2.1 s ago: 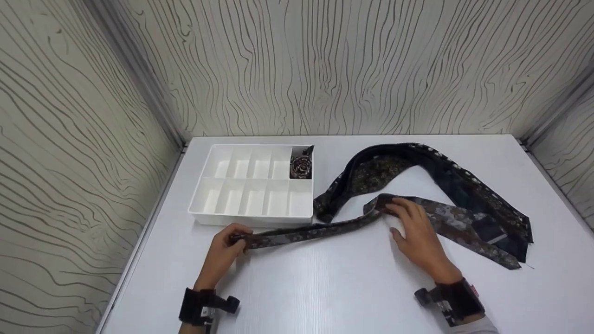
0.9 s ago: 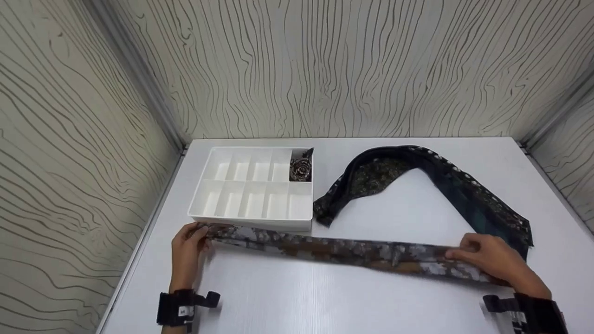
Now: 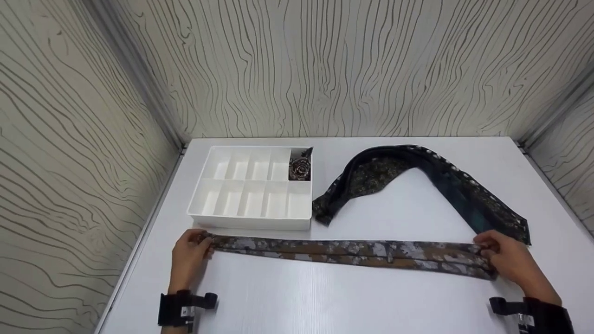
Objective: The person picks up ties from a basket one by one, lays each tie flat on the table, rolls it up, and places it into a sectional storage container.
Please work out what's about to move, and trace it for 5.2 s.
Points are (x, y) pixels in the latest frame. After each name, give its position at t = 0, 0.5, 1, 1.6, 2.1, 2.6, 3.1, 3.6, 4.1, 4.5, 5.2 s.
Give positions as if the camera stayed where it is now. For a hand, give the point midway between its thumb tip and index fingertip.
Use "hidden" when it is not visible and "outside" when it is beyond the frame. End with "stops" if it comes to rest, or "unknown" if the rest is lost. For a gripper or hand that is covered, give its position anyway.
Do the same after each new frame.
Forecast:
brown and gray floral tie: (353, 253) (357, 252) (360, 253) (364, 254) (371, 254) (375, 254) (370, 256) (389, 253) (385, 254) (387, 254) (391, 256)
left hand: (215, 243) (224, 244) (231, 242) (250, 240) (258, 244) (267, 247) (282, 247) (288, 257) (288, 259) (297, 262) (311, 264)
right hand: (487, 251) (412, 258) (402, 267) (402, 267) (403, 267) (403, 266) (369, 253) (327, 270) (296, 260) (300, 262) (312, 265)

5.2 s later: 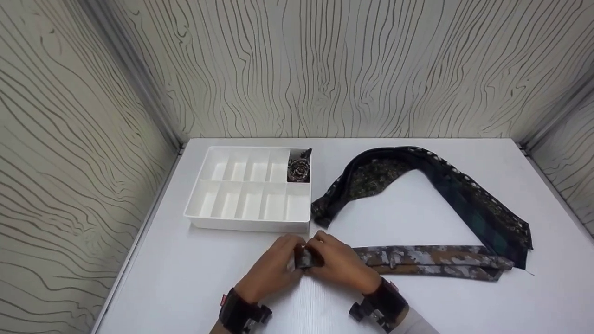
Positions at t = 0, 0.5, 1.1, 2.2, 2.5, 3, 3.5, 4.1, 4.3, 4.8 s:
brown and gray floral tie: (394, 260) (394, 262) (394, 263) (389, 263) (329, 265) (332, 270) (333, 269) (337, 270) stops
left hand: (311, 268) (322, 271) (328, 273) (335, 273) (336, 273) (340, 277) (340, 278) (347, 280) stops
right hand: (312, 269) (320, 271) (328, 273) (334, 271) (336, 274) (339, 276) (342, 276) (345, 278) stops

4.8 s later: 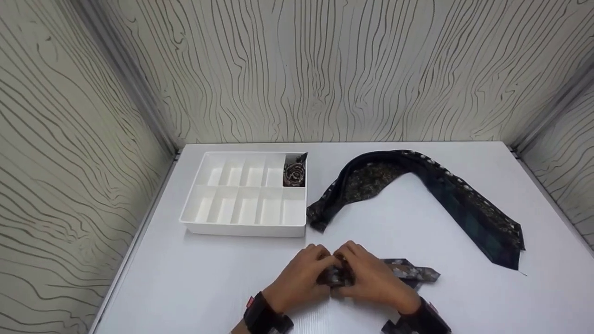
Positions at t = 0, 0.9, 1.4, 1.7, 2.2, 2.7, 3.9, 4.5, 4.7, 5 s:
brown and gray floral tie: (337, 275) (338, 273) (339, 273) (340, 274) (340, 273) (344, 275) (344, 277) (345, 274) (343, 273) (343, 263)
left hand: (344, 282) (344, 282) (344, 279) (348, 280) (346, 280) (351, 281) (349, 283) (351, 281) (352, 276) (337, 261)

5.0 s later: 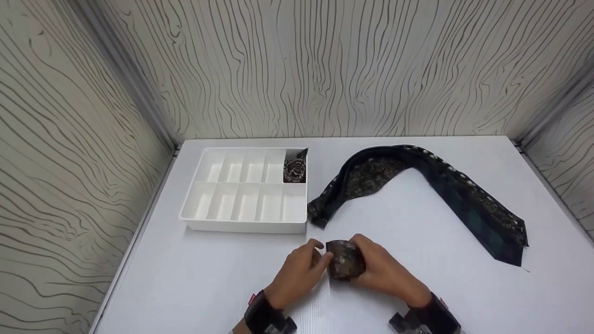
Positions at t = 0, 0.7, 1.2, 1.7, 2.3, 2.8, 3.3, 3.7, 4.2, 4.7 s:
brown and gray floral tie: (344, 260) (333, 257) (330, 256) (327, 254) (306, 219) (285, 178) (271, 160) (271, 161) stops
left hand: (338, 258) (345, 259) (343, 263) (338, 262) (319, 226) (293, 185) (278, 166) (277, 166) (282, 169) (283, 169)
right hand: (352, 271) (343, 268) (347, 262) (348, 258) (330, 224) (313, 216) stops

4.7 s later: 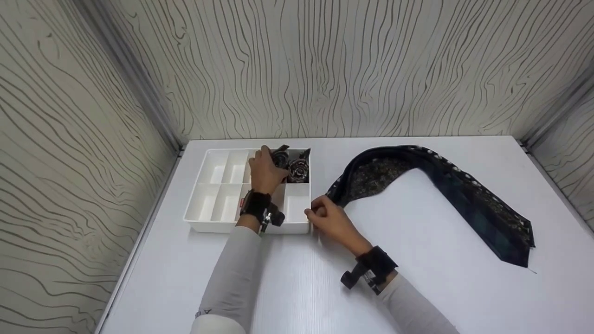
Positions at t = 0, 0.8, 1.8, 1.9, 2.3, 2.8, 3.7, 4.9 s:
left hand: (286, 169) (290, 171) (288, 166) (285, 165) (285, 165) (303, 170) (285, 169) (311, 202)
right hand: (316, 218) (316, 220) (317, 221) (317, 221) (317, 221) (318, 221) (318, 221) (344, 231)

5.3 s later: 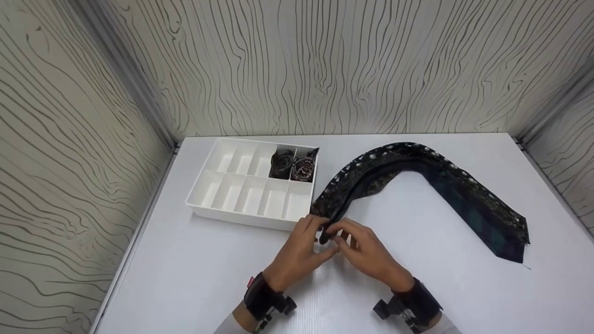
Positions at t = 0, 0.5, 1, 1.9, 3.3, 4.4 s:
dark green and navy plaid tie: (425, 169) (419, 174) (411, 176) (399, 205) (374, 223) (364, 264)
left hand: (340, 242) (324, 256) (317, 244) (282, 226) (244, 228) (221, 253)
right hand: (339, 241) (353, 237) (360, 244) (396, 236) (462, 234) (490, 267)

